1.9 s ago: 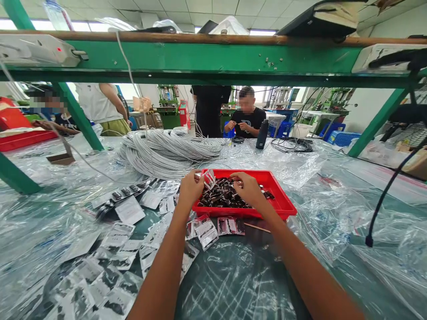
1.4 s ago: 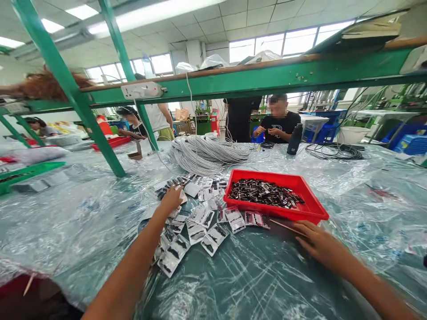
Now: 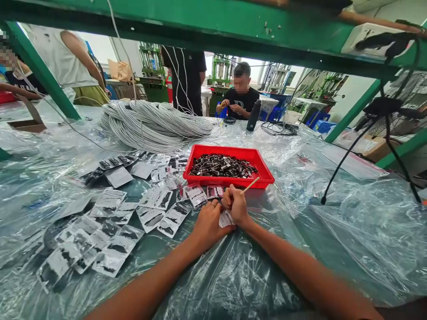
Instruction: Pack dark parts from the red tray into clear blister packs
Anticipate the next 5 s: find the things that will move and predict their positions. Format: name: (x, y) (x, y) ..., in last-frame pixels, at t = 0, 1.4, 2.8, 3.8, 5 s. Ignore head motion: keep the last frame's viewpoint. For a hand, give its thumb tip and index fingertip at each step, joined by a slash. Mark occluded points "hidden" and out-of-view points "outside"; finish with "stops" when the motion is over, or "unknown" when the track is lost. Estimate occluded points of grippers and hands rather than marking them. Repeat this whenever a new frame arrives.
thin wooden stick: (246, 189) (237, 192) (234, 194) (261, 207) (277, 213)
clear pack with white card: (225, 219) (221, 223) (222, 218) (238, 224) (205, 156)
left hand: (233, 227)/(225, 213) (227, 229)/(220, 217) (223, 226)/(220, 214) (228, 217)/(227, 214) (207, 153)/(202, 152)
right hand: (229, 184)/(231, 203) (218, 192)/(223, 210) (216, 192)/(219, 209) (265, 210)/(264, 207) (211, 162)/(204, 154)

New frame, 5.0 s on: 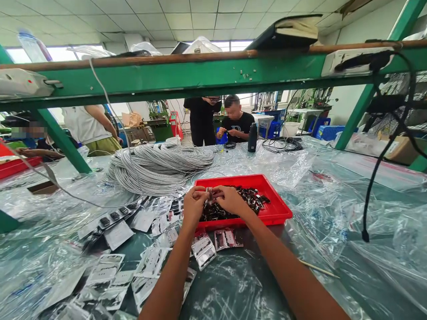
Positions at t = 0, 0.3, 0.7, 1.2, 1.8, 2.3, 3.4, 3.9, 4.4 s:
left hand: (211, 192)/(206, 190) (205, 188)/(203, 188) (203, 187)/(201, 188) (207, 191)/(206, 192) (206, 190)/(204, 194) (210, 197)/(209, 199) (206, 190)/(205, 191) (206, 194)/(206, 192) (167, 235)/(171, 231)
right hand: (217, 200)/(208, 193) (212, 197)/(201, 191) (205, 198)/(200, 187) (205, 196)/(207, 196) (209, 199)/(209, 196) (208, 202)/(213, 202) (208, 201)/(205, 189) unknown

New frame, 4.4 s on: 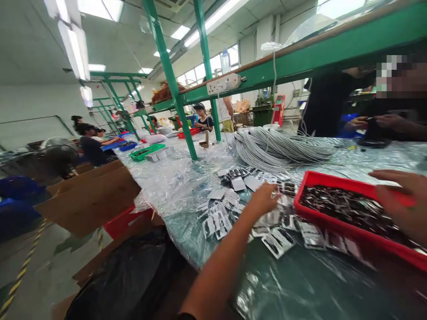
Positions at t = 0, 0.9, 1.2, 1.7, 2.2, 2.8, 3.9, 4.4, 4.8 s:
clear pack with white card: hidden (238, 183) (240, 182) outside (406, 302) (385, 297) (381, 294) (393, 298) (388, 300)
left hand: (277, 195)/(280, 194) (238, 194)/(237, 189) (241, 188)/(242, 182) (351, 314)/(380, 318) (384, 317)/(388, 284) (379, 309)/(367, 283) (390, 312)/(372, 283) (389, 312)/(370, 281) (389, 311)/(370, 281)

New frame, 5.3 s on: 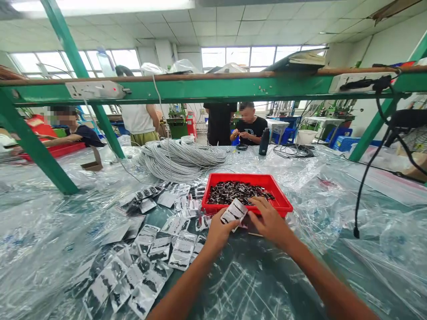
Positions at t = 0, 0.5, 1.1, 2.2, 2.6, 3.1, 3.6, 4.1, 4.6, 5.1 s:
clear pack with white card: (234, 212) (226, 185) (226, 192) (228, 193) (230, 194) (229, 194) (230, 195) (231, 195) (230, 192) (226, 188)
left hand: (239, 223)/(234, 210) (228, 179)/(227, 177) (227, 181)/(227, 184) (224, 185)/(224, 193) (225, 186)/(226, 191) (224, 183)/(225, 188) (225, 185)/(225, 189) (225, 184)/(226, 189) (226, 186)/(228, 189) (227, 185)/(228, 183)
right hand: (256, 213)/(251, 206) (232, 185)/(226, 174) (226, 186)/(225, 181) (233, 186)/(228, 183) (232, 189)/(228, 186) (231, 189)/(225, 182) (231, 188)/(227, 186) (232, 189)/(227, 182) (231, 188)/(228, 185) (232, 192)/(224, 183)

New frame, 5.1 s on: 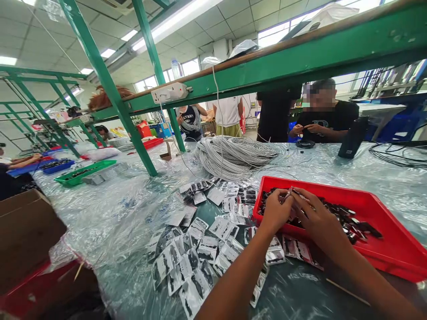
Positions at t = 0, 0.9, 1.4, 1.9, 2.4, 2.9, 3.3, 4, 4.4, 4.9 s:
clear pack with white card: (291, 200) (295, 201) (282, 198) (292, 190) (291, 204) (294, 187) (295, 189) (278, 187) hidden hidden
left hand: (292, 196)/(294, 193) (292, 198)/(298, 197) (275, 192)/(281, 191) (295, 191)/(289, 188) (294, 194)/(291, 194) (286, 191)/(285, 186) (290, 193)/(289, 188) (269, 186)/(270, 184) (238, 216)/(242, 219) (216, 203)/(220, 189)
right hand: (300, 208)/(288, 193) (303, 201)/(298, 197) (315, 195)/(308, 191) (293, 199)/(288, 187) (297, 200)/(293, 199) (292, 201)/(285, 189) (292, 200)/(286, 190) (314, 194)/(304, 185) (308, 198)/(297, 190) (373, 288)/(348, 276)

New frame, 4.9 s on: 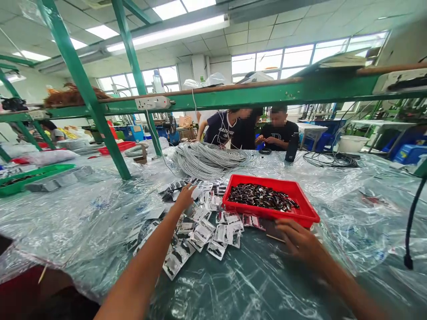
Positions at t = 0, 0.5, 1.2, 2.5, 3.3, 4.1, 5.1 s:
thin wooden stick: (282, 241) (292, 248) (296, 226) (280, 220) (268, 224) (298, 219) (281, 221)
clear pack with white card: (195, 191) (201, 203) (268, 249) (262, 251) (257, 253) (264, 243) (265, 248)
left hand: (193, 199)/(197, 187) (208, 211)/(203, 199) (273, 265)/(265, 242) (265, 267)/(261, 245) (261, 262)/(259, 238) (258, 252)/(256, 239) (263, 258)/(261, 246)
right hand: (284, 230)/(275, 229) (296, 248)/(289, 250) (289, 209)/(288, 233) (261, 212)/(266, 233) (253, 219)/(260, 238) (278, 212)/(281, 232) (263, 212)/(264, 232)

